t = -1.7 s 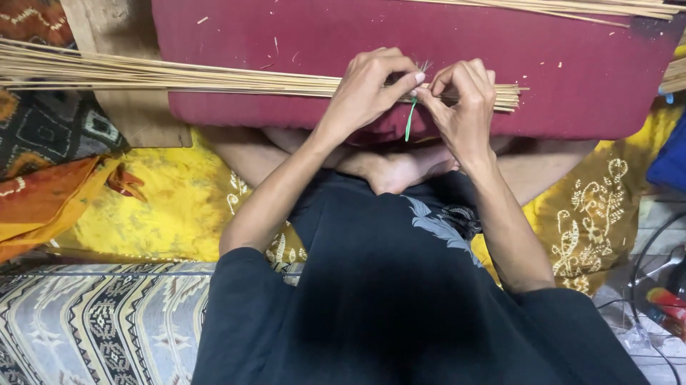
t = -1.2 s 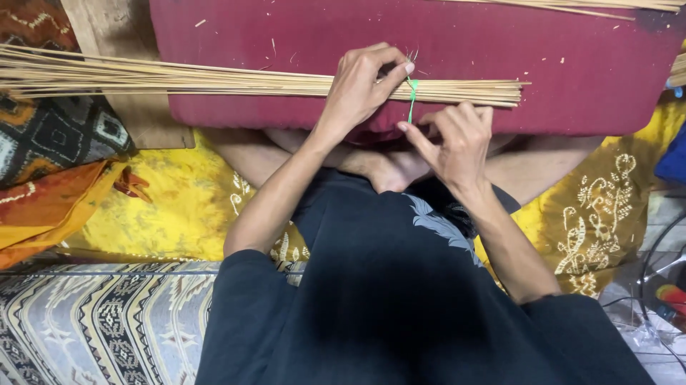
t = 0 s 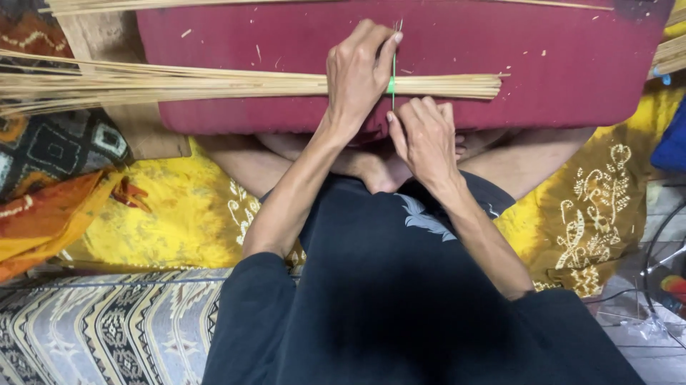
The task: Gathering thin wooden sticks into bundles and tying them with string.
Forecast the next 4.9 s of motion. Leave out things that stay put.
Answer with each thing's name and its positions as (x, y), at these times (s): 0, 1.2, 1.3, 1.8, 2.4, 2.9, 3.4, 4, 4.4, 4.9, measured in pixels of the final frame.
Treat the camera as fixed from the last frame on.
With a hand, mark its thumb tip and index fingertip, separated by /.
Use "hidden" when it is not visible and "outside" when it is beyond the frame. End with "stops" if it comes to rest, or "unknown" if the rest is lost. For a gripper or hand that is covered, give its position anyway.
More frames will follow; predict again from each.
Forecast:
bundle of thin wooden sticks: (238, 83) (245, 86) (246, 85) (250, 85) (253, 89) (251, 89) (247, 90) (242, 95) (240, 91) (245, 87)
green string: (392, 84) (391, 90) (392, 90) (395, 88) (401, 92) (405, 93) (409, 95) (402, 98) (404, 91) (402, 85)
left hand: (396, 35)/(393, 43) (396, 95)/(393, 78) (398, 94)/(392, 77) (401, 88)/(398, 74) (409, 96)/(405, 82) (409, 98)/(411, 75) (406, 113)/(388, 76) (408, 111)/(387, 88) (424, 112)/(393, 105) (403, 100)/(401, 94)
right hand: (391, 112)/(404, 127) (502, 89)/(504, 99) (506, 89)/(504, 94) (487, 98)/(511, 71) (550, 95)/(568, 51) (466, 95)/(459, 80) (424, 109)/(419, 89) (403, 92)/(406, 90) (405, 77)/(411, 81) (398, 73)/(402, 74)

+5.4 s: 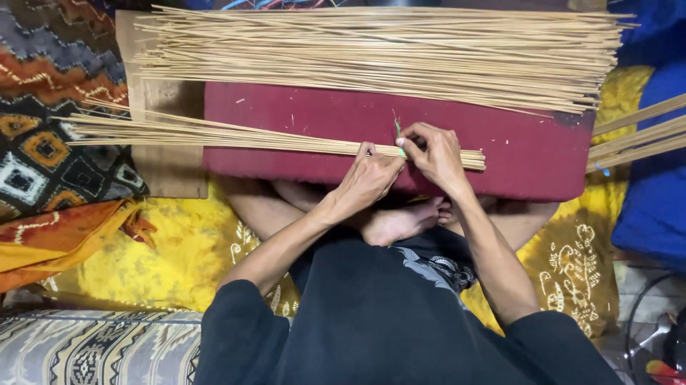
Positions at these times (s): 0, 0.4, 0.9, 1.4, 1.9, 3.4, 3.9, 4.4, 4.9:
left hand: (397, 170)/(396, 171) (386, 163)/(392, 166) (401, 153)/(396, 162) (406, 171)/(392, 174) (400, 166)/(387, 170) (393, 156)/(381, 152) (389, 160)/(375, 165) (386, 162)/(378, 164) (379, 157)/(362, 162)

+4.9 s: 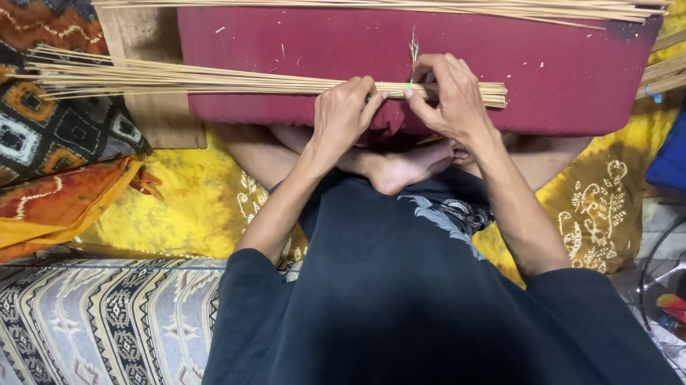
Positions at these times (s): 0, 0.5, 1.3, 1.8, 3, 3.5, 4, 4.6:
bundle of thin wooden sticks: (266, 83) (272, 83) (357, 105) (393, 109) (448, 102) stops
green string: (409, 84) (410, 90) (525, 108) (575, 118) (585, 91) stops
left hand: (385, 92)/(366, 99) (380, 95)/(365, 99) (370, 107)/(369, 102) (393, 92)/(381, 109) (362, 84)/(345, 95) (329, 105)/(337, 96) (350, 111)/(340, 94) (330, 109)/(336, 97)
right hand: (410, 90)/(417, 71) (405, 98)/(415, 81) (447, 118)/(464, 109) (471, 120)/(480, 112) (408, 101)/(413, 90) (457, 47)/(459, 54) (412, 82)/(437, 28) (430, 112)/(441, 101)

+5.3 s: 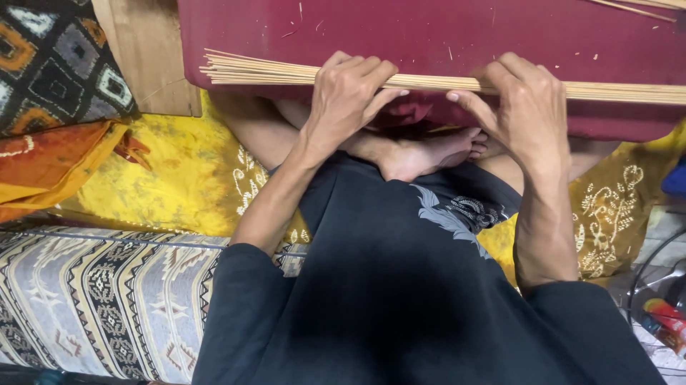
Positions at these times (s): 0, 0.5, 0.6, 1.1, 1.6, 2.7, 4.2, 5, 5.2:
bundle of thin wooden sticks: (488, 86) (483, 81) (486, 81) (483, 90) (487, 88) (488, 90) (465, 98) (482, 94) (524, 106)
green string: hidden hidden hidden (684, 136) (664, 128) outside (676, 108) (662, 85) hidden
left hand: (409, 90)/(387, 78) (410, 89)/(388, 64) (404, 85)/(381, 66) (389, 84)/(375, 62) (378, 86)/(373, 67) (398, 91)/(391, 78) (367, 77)/(377, 91) (350, 85)/(351, 82) (404, 85)/(391, 96)
right hand: (448, 96)/(482, 82) (465, 84)/(487, 80) (462, 88)/(487, 75) (454, 102)/(490, 83) (454, 98)/(491, 90) (459, 103)/(470, 78) (446, 44)/(447, 56) (521, 104)/(522, 108) (444, 85)/(484, 99)

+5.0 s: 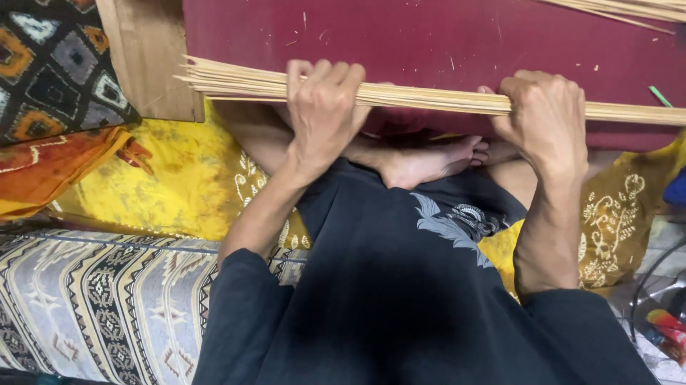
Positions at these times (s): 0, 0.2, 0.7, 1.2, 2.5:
bundle of thin wooden sticks: (482, 104) (524, 116) (549, 118) (538, 114) (523, 124)
green string: (661, 97) hidden hidden hidden (660, 164)
left hand: (351, 94)/(352, 90) (404, 95)/(392, 105) (398, 83)/(358, 101) (389, 76)/(352, 95) (420, 116)/(376, 107)
right hand: (521, 114)/(522, 117) (444, 94)/(484, 109) (480, 92)/(520, 122) (467, 124)/(510, 116) (447, 127)/(479, 126)

